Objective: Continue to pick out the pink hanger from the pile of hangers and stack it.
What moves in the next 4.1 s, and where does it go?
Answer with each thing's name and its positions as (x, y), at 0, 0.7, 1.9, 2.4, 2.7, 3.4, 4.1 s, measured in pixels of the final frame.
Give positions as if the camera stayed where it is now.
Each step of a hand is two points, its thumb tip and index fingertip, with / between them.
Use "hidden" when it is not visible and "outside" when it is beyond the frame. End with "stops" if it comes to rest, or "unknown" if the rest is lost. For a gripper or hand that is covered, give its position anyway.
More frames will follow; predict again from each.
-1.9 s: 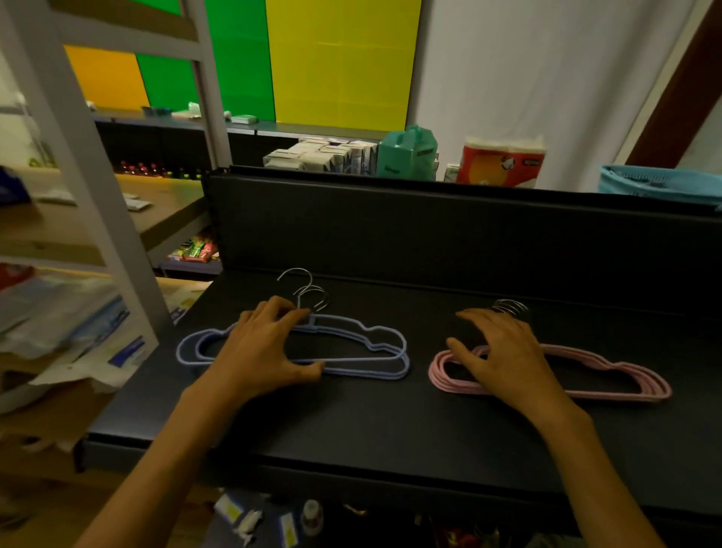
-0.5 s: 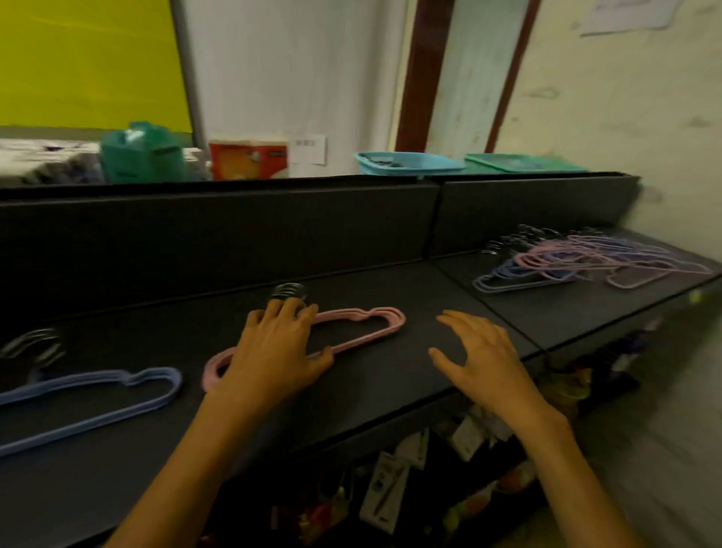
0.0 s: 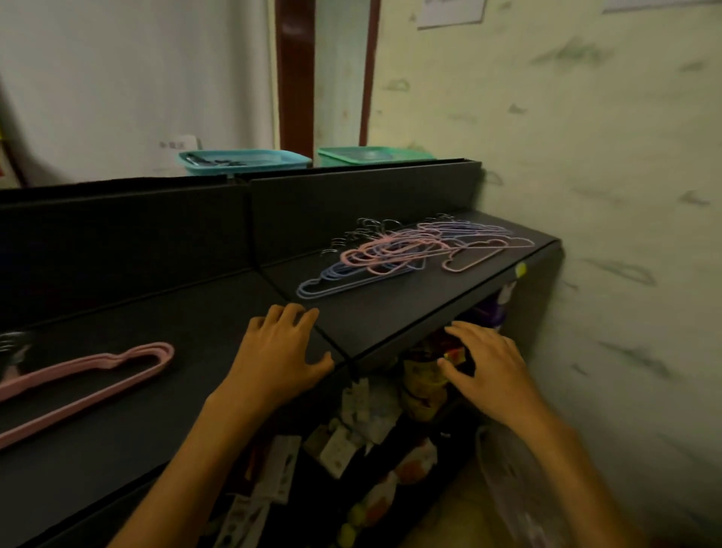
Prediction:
blue hanger: hidden hidden (424, 241) (427, 236) (427, 237) (395, 281) outside
pink hanger: (491, 242) (491, 242) (491, 242) (493, 238) (495, 232) (470, 225) (354, 306)
left hand: (338, 347)/(321, 297) (432, 256)/(416, 226) (450, 247)/(415, 226) (459, 241)/(421, 224) (460, 241)/(424, 225) (441, 273)/(395, 256) (319, 521)/(188, 539)
right hand: (440, 360)/(443, 328) (488, 272)/(489, 253) (481, 237)/(472, 223) (482, 247)/(471, 228) (486, 242)/(477, 220) (464, 245)/(450, 215) (349, 341)/(317, 289)

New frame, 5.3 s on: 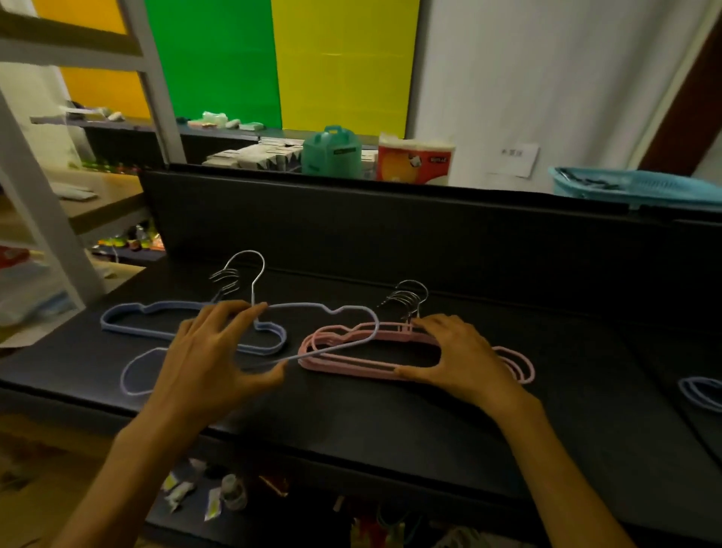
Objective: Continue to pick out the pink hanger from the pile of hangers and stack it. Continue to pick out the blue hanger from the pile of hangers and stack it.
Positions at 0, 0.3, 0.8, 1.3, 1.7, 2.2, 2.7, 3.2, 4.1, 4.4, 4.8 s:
blue hanger: (250, 336) (260, 319) (246, 322) (200, 316) (192, 318) (196, 323) stops
left hand: (285, 370)/(264, 305) (284, 353)/(274, 293) (275, 359)/(266, 291) (221, 337)/(221, 283) (204, 336)/(218, 286) (213, 330)/(228, 284) (365, 351)/(375, 295) outside outside outside outside
right hand: (393, 369)/(409, 312) (382, 371)/(401, 316) (401, 340)/(422, 302) (339, 325)/(359, 291) (318, 322)/(340, 295) (316, 339)/(340, 309) (471, 410)/(501, 370) outside outside outside outside

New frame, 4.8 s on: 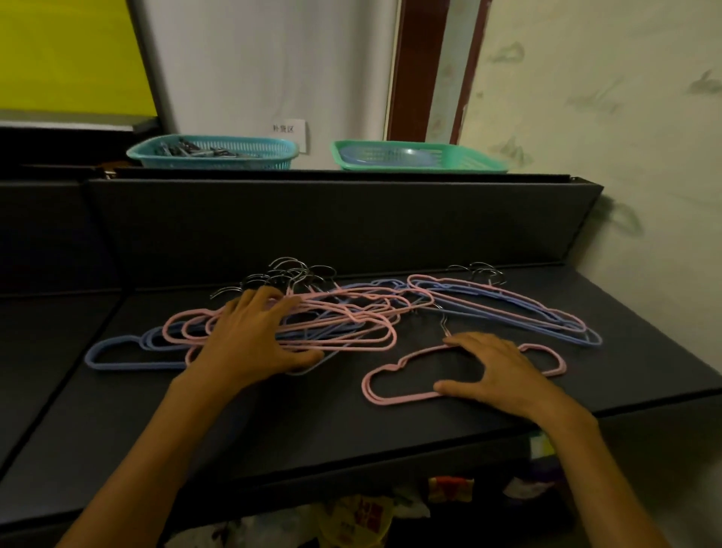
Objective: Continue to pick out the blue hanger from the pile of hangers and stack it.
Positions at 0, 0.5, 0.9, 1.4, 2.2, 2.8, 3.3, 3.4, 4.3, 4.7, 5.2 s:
pink hanger: (291, 329) (287, 337) (285, 327) (271, 329) (167, 399) outside hidden hidden outside outside outside
pink hanger: (463, 368) (464, 368) (472, 372) (478, 386) (452, 345) (108, 373) outside outside outside outside outside
left hand: (322, 349)/(302, 288) (317, 355)/(302, 291) (313, 351)/(298, 291) (309, 358)/(295, 292) (227, 427)/(187, 348) outside unknown
right hand: (436, 385)/(441, 335) (446, 395)/(442, 335) (448, 397)/(448, 341) (446, 417)/(455, 355) (423, 382)/(431, 311) (51, 433)/(99, 334) outside outside outside outside outside

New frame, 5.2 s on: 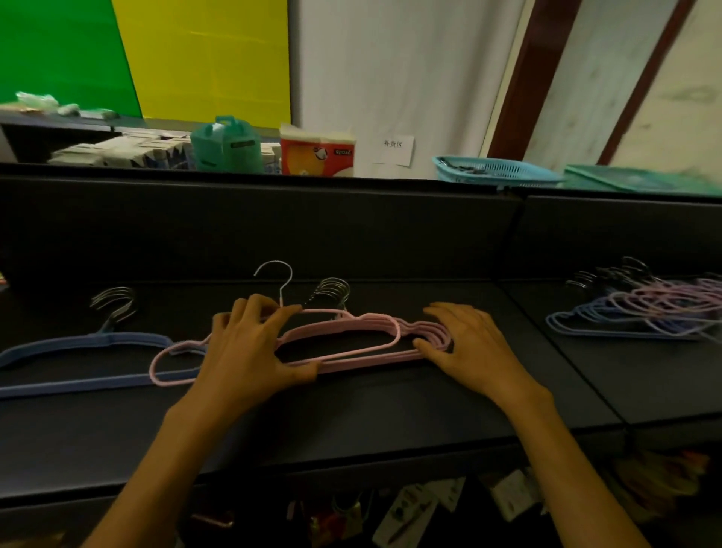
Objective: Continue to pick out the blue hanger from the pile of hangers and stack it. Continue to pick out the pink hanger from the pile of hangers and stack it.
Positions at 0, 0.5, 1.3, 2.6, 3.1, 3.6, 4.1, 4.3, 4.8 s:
pink hanger: (276, 340) (342, 338) stops
pink hanger: hidden hidden hidden (679, 312) (679, 312) (681, 313) (707, 328) (721, 336) outside
pink hanger: (696, 354) (696, 354) (696, 354) (696, 354) (696, 354) outside outside outside outside
left hand: (321, 363)/(300, 295) (385, 353)/(357, 298) (434, 336)/(421, 285) outside outside/(679, 279) outside/(689, 280) outside/(709, 294) outside outside
right hand: (414, 341)/(423, 302) (460, 323)/(463, 291) (508, 345)/(511, 312) outside outside outside outside outside outside

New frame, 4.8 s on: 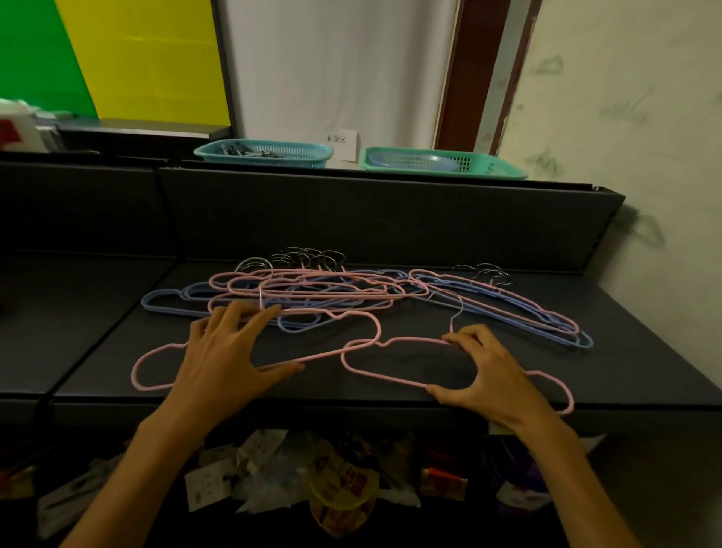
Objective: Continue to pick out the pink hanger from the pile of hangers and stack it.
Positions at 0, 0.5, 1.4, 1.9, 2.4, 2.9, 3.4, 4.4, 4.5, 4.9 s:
pink hanger: (257, 342) (91, 364) outside outside outside outside outside outside stops
pink hanger: (456, 367) (340, 339) outside outside outside outside outside hidden hidden hidden
left hand: (299, 365)/(277, 300) (113, 389)/(99, 320) outside outside outside outside outside outside outside outside
right hand: (425, 389)/(438, 333) (301, 371)/(319, 302) outside outside outside outside outside outside/(9, 260) outside/(6, 262) outside/(6, 287)

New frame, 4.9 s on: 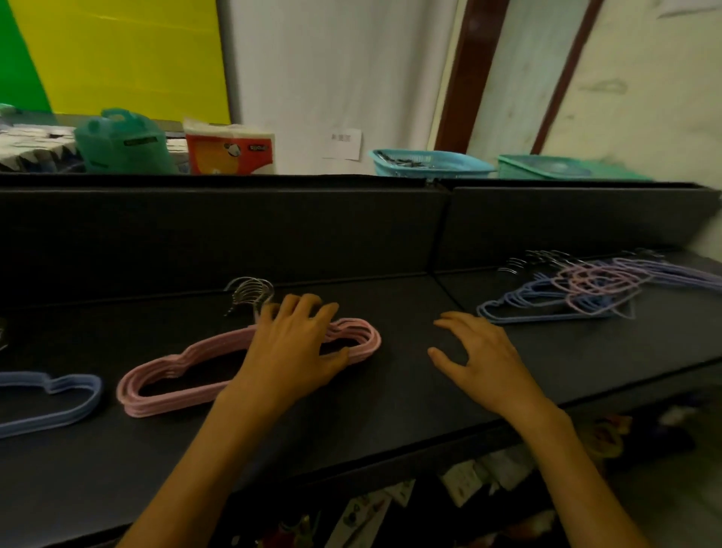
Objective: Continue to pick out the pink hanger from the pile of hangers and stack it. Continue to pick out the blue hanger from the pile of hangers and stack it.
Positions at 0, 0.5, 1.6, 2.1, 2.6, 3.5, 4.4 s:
pink hanger: hidden hidden hidden (603, 276) (601, 279) (624, 284) (558, 394)
pink hanger: hidden (671, 271) (671, 271) (671, 271) (675, 270) (696, 264) (635, 294)
left hand: (354, 345)/(341, 291) (525, 348)/(510, 294) (664, 293)/(643, 258) (645, 279)/(607, 253) (643, 279)/(603, 255) (672, 293)/(621, 266) (635, 393)/(561, 353)
right hand: (427, 350)/(433, 319) (608, 374)/(611, 341) outside (685, 276)/(681, 256) (677, 273)/(661, 256) (701, 275)/(688, 245) (649, 319)/(625, 272)

